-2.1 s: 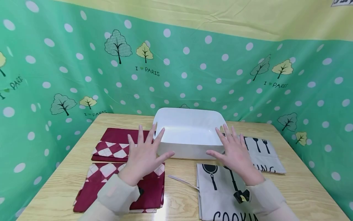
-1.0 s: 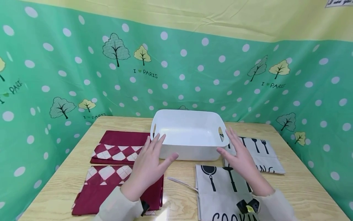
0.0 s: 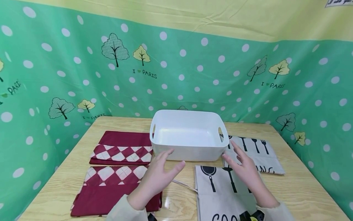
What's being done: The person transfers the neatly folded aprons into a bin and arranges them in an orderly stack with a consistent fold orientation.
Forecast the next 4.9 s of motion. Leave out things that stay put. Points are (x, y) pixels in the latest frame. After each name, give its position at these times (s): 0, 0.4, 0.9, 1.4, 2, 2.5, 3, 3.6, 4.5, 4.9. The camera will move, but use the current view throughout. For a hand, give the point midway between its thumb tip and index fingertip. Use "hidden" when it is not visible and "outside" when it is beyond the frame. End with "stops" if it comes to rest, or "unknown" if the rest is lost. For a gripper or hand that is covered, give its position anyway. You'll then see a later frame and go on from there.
left hand: (177, 156) (179, 160) (182, 163) (185, 169) (190, 177) (195, 182) (198, 182) (199, 186) stops
right hand: (227, 147) (229, 151) (234, 157) (241, 165) (247, 170) (251, 172) (256, 180) (257, 188) (249, 192) (249, 191)

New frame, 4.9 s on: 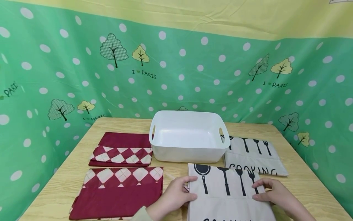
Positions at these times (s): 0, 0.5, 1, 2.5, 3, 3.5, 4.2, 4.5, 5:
folded white apron with utensil print: (227, 196) (226, 195) (225, 191) (209, 165) (205, 157) (202, 149) (199, 138) (198, 134) (195, 129)
left hand: (197, 190) (195, 187) (192, 182) (171, 154) (166, 148) (164, 141) (162, 131) (161, 127) (160, 122)
right hand: (251, 194) (251, 191) (251, 187) (237, 159) (235, 151) (234, 142) (230, 132) (228, 128) (226, 121)

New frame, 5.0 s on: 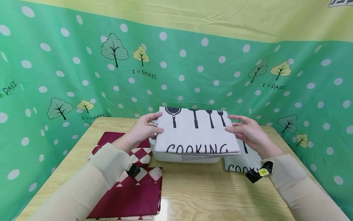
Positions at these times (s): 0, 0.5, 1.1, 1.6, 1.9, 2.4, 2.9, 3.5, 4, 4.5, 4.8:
folded white apron with utensil print: (195, 129) (194, 127) (191, 130) (190, 129) (189, 129) (189, 131) (187, 141) stops
left hand: (160, 121) (160, 120) (159, 122) (158, 120) (157, 121) (157, 121) (156, 122) (154, 119) (155, 120) (156, 126) (159, 131)
right hand: (225, 122) (222, 122) (217, 124) (216, 121) (215, 121) (215, 122) (218, 123) (230, 121) (243, 123) (252, 132) (257, 137)

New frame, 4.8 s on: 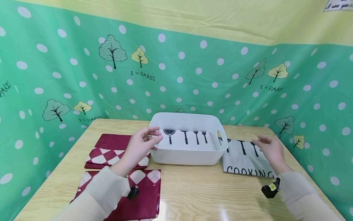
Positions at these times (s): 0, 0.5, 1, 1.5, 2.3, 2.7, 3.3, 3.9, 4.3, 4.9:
folded white apron with utensil print: (251, 158) (251, 158) (251, 158) (251, 158) (251, 158) (252, 157) (252, 158) (253, 161) (253, 162) (254, 166)
left hand: (158, 133) (161, 142) (164, 148) (170, 154) (184, 161) (187, 162) (193, 164) (201, 165) (206, 166) (212, 170)
right hand: (256, 138) (263, 146) (270, 151) (274, 157) (274, 165) (273, 165) (274, 167) (276, 169) (276, 171) (277, 174)

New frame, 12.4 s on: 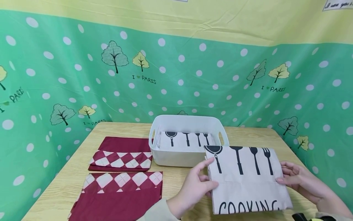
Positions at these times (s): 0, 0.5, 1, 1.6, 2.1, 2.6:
folded white apron with utensil print: (247, 177) (238, 172) (229, 168) (219, 163) (211, 159) (205, 156)
left hand: (215, 172) (204, 164) (195, 160) (186, 155) (179, 152) (171, 149)

